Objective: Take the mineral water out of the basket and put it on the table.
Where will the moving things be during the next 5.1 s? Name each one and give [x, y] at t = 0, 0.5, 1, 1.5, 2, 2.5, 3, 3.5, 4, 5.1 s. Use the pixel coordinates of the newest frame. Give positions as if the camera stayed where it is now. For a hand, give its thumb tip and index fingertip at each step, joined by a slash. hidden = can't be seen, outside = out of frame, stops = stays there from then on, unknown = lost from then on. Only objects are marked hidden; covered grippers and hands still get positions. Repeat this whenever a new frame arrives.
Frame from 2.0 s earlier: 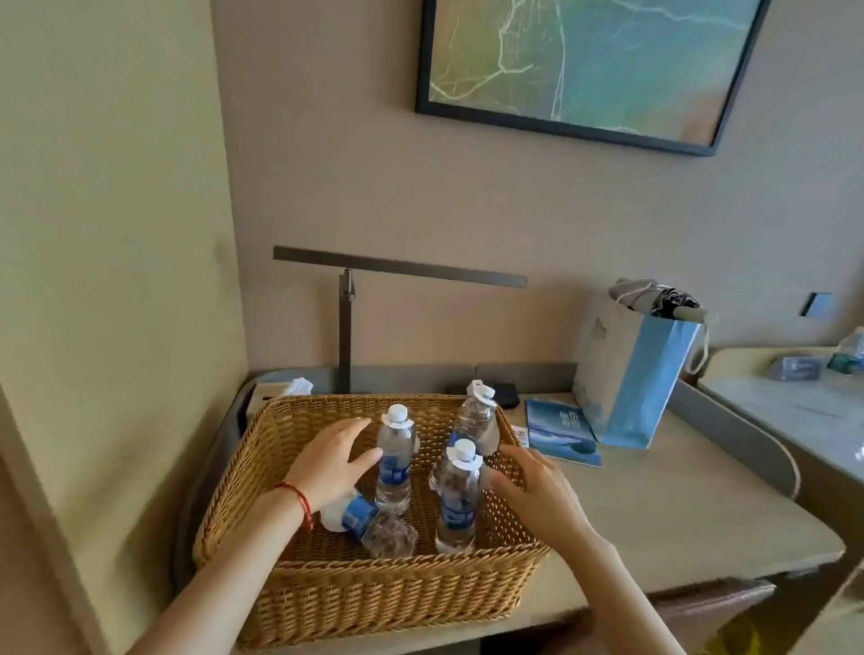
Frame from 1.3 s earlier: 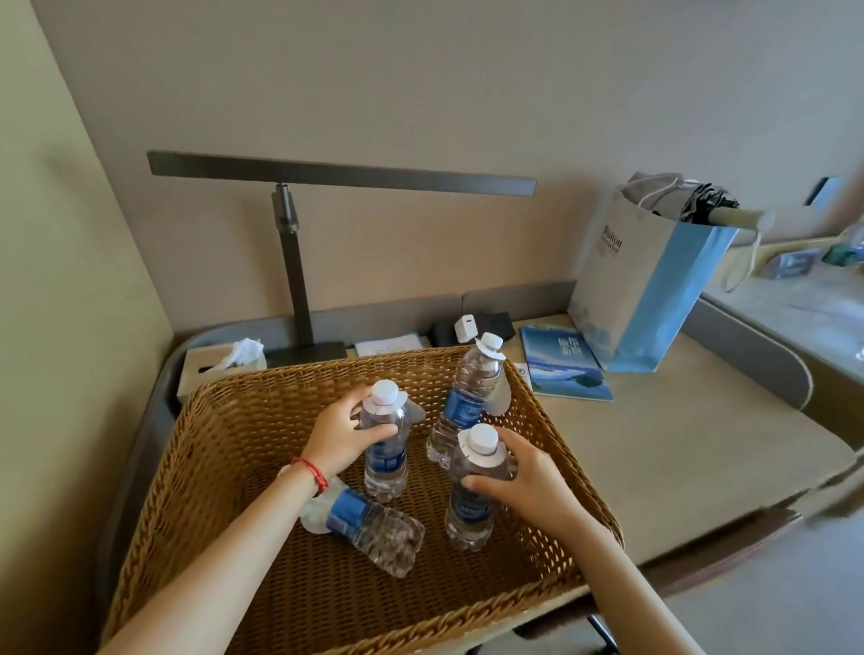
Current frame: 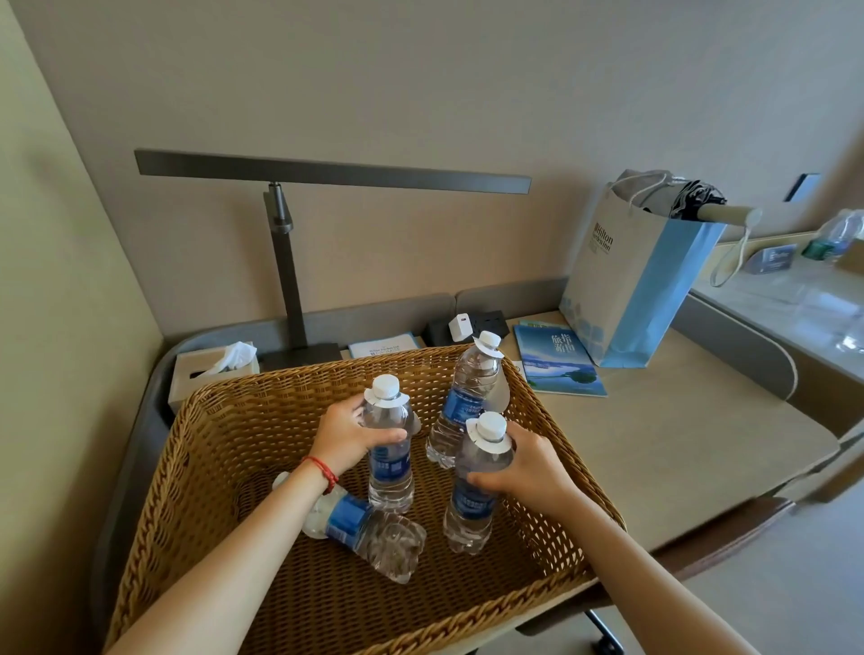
clear water bottle with blue label: [389, 448] [397, 449] [411, 403] [501, 345] [681, 346] [680, 374] [664, 364] [652, 367] [642, 370] [640, 371]
clear water bottle with blue label: [477, 486] [475, 498] [495, 444] [605, 373] [776, 373] [751, 399] [728, 374] [704, 368] [703, 376] [695, 379]
white paper bottle neck tag: [486, 440] [495, 428] [531, 366] [666, 283] [833, 287] [794, 335] [755, 325] [720, 331] [722, 344] [734, 338]
white paper bottle neck tag: [401, 411] [410, 407] [429, 358] [524, 306] [691, 303] [688, 341] [662, 336] [649, 345] [638, 348] [636, 344]
left hand: [405, 431]/[390, 396] [412, 429]/[401, 392] [427, 377]/[419, 347] [520, 308]/[518, 285] [696, 311]/[702, 291] [707, 354]/[690, 326] [688, 353]/[665, 328] [669, 361]/[657, 333] [664, 364]/[637, 338] [668, 363]/[634, 344]
right hand: [464, 477]/[477, 431] [471, 468]/[482, 439] [500, 403]/[510, 382] [629, 319]/[641, 309] [806, 325]/[796, 311] [773, 358]/[770, 344] [741, 348]/[745, 330] [720, 352]/[717, 334] [721, 367]/[717, 338] [730, 350]/[727, 320]

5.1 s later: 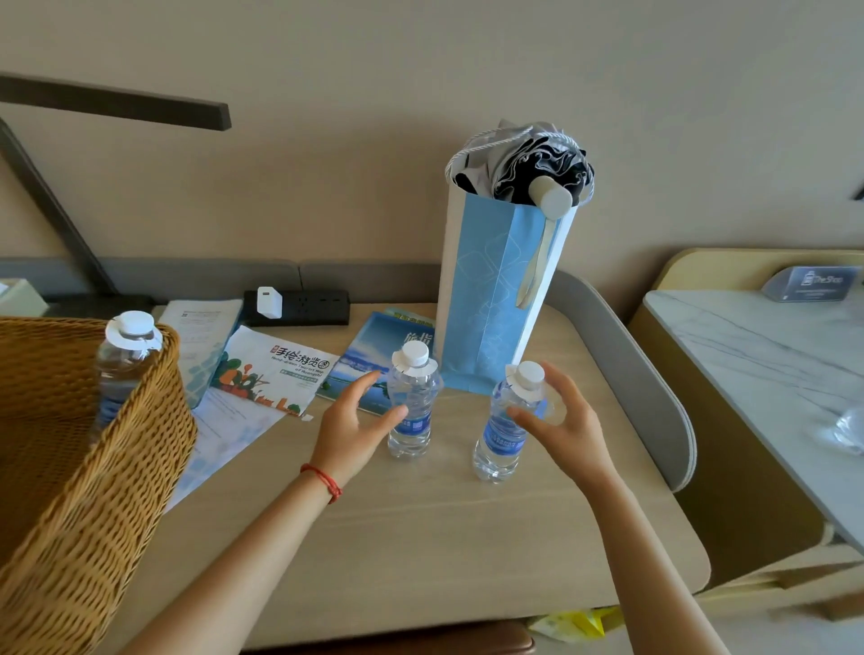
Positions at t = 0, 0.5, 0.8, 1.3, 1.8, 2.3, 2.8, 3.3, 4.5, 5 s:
clear water bottle with blue label: [123, 378] [123, 378] [123, 378] [123, 378] [123, 378] [109, 392] [44, 405] outside outside outside
white paper bottle neck tag: [135, 339] [135, 339] [135, 339] [135, 339] [135, 339] [148, 379] [81, 389] [36, 399] [18, 385] [20, 389]
left hand: [403, 406]/[381, 368] [333, 421]/[317, 372] [190, 430]/[182, 375] outside outside outside outside outside outside outside
right hand: [508, 408]/[535, 361] [463, 414]/[497, 374] [290, 433]/[330, 388] [91, 410]/[140, 373] [125, 329]/[169, 313] [127, 327]/[147, 318] [20, 353]/[47, 333] outside outside outside

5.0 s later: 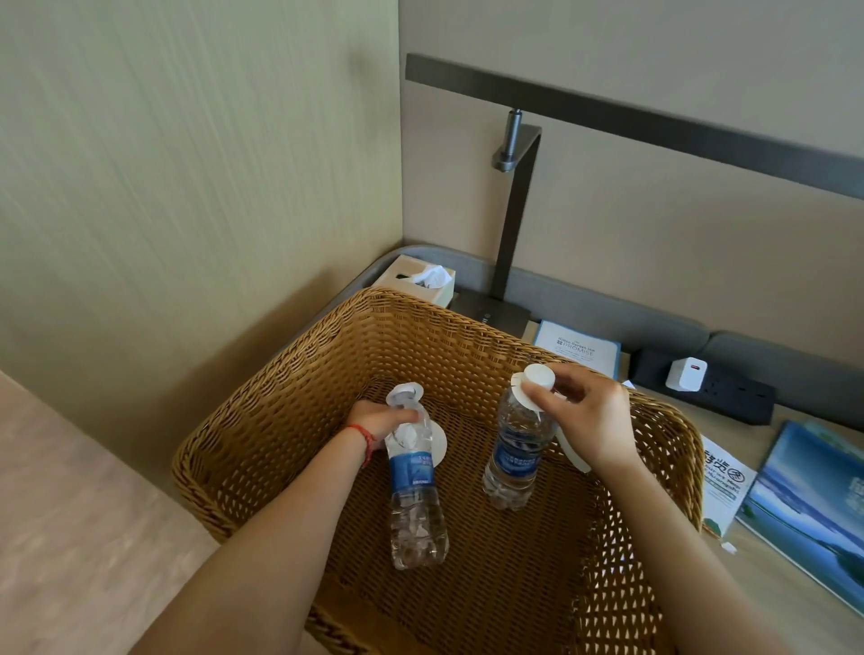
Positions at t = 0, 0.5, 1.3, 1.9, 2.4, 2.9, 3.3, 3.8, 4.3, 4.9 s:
clear water bottle with blue label: [518, 440] [520, 444] [521, 446] [563, 418] [777, 448] outside outside outside outside outside
clear water bottle with blue label: [413, 479] [421, 467] [425, 425] [456, 374] [601, 347] outside outside outside outside outside
white paper bottle neck tag: [568, 444] [573, 452] [579, 462] [640, 442] outside hidden outside outside outside outside
white paper bottle neck tag: [429, 439] [427, 382] [434, 346] [484, 283] [679, 225] outside outside outside outside outside
left hand: [425, 418]/[408, 416] [439, 410]/[433, 397] [445, 388]/[433, 349] [490, 336]/[483, 293] [658, 311]/[667, 233] outside outside outside outside outside
right hand: [528, 384]/[533, 367] [526, 388]/[532, 370] [533, 393]/[541, 371] [604, 342]/[622, 323] outside outside outside outside outside outside

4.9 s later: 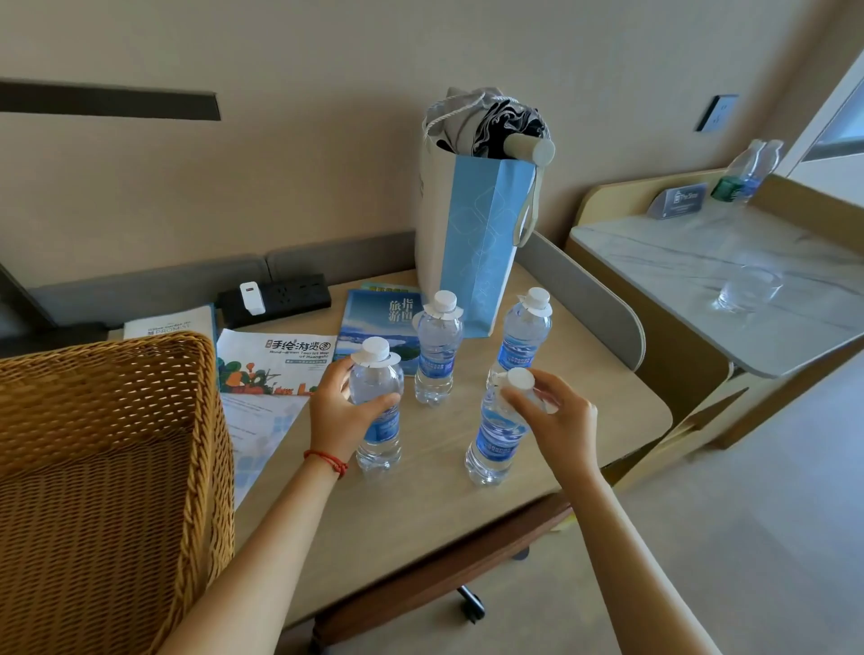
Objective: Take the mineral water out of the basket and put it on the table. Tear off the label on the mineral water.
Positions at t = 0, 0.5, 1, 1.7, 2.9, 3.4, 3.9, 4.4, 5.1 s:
white paper bottle neck tag: [537, 409] [532, 432] [535, 435] [536, 428] [573, 427] [572, 443] [569, 428] stops
white paper bottle neck tag: [378, 361] [378, 379] [391, 380] stops
left hand: [398, 393]/[371, 358] [398, 413]/[372, 370] [390, 413]/[344, 382] [521, 419]/[483, 385] [535, 423]/[486, 384] [534, 421]/[486, 387] [522, 425]/[487, 385] [494, 379]/[496, 364] [523, 331]/[502, 308]
right hand: [503, 390]/[516, 369] [516, 394]/[526, 371] [542, 381]/[539, 369] [527, 378]/[522, 382] [570, 390]/[568, 396] [559, 401]/[556, 406] [567, 387]/[565, 394] [565, 343]/[560, 354] [561, 301]/[556, 310]

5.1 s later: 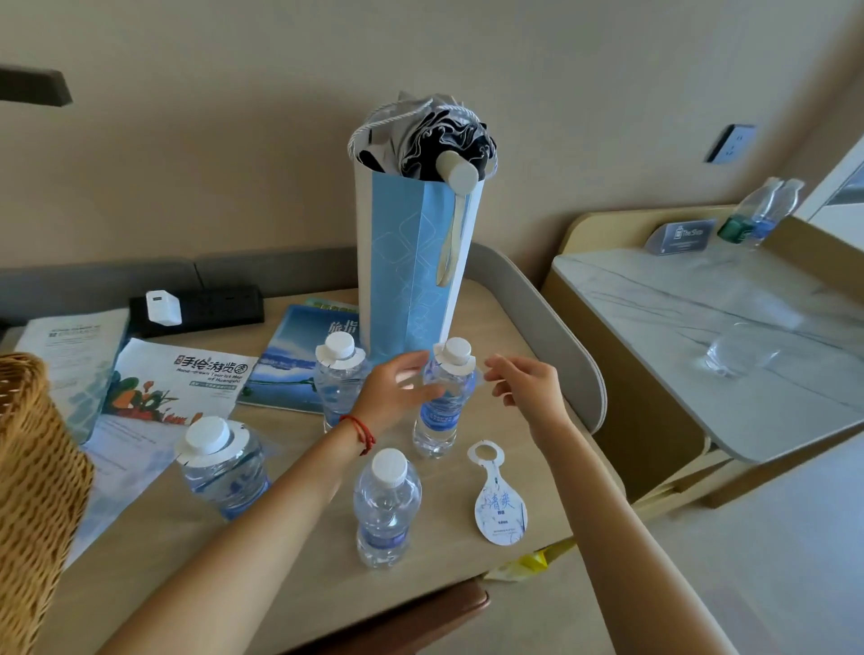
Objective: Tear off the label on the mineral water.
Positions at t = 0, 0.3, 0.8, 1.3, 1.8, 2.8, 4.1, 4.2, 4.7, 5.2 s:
white paper bottle neck tag: [462, 367] [462, 367] [465, 355] [475, 344] [514, 409] [497, 416] stops
white paper bottle neck tag: [339, 358] [339, 358] [339, 358] [339, 358] [339, 358] [339, 358] [348, 341] [352, 335] [327, 314] [466, 318]
left hand: [442, 387]/[427, 353] [450, 391]/[438, 356] [451, 393]/[439, 355] [448, 394]/[439, 356] [453, 394]/[440, 356] [415, 378]/[414, 355] [358, 394]/[324, 365] [359, 395]/[323, 365] stops
right hand: [490, 356]/[484, 365] [471, 356]/[471, 363] [473, 350]/[471, 356] [498, 341]/[493, 343] [508, 427]/[508, 430] [485, 366]/[480, 376] [362, 341]/[357, 346] [360, 335]/[355, 341] [353, 315]/[348, 322] [491, 328]/[486, 333]

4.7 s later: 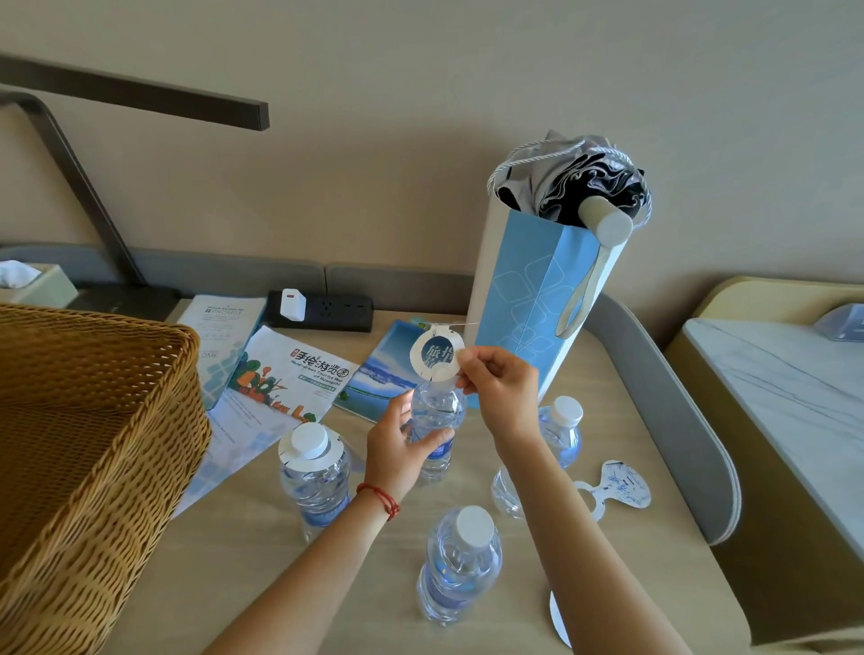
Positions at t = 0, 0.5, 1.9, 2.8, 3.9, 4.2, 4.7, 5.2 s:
white paper bottle neck tag: [439, 347] [587, 384] [562, 522] stops
white paper bottle neck tag: [324, 452] [324, 452] [324, 452] [312, 446] [299, 423] [375, 413] [562, 522] [566, 555]
left hand: [448, 430]/[414, 390] [445, 431]/[412, 390] [436, 409]/[427, 369] [326, 502]/[299, 449] [327, 498]/[307, 453] stops
right hand: [462, 351]/[456, 358] [614, 399]/[609, 405] [544, 424]/[533, 439] [346, 443]/[346, 468] [332, 417]/[319, 426] [410, 409]/[398, 419] [584, 530]/[576, 538] [571, 574]/[558, 583]

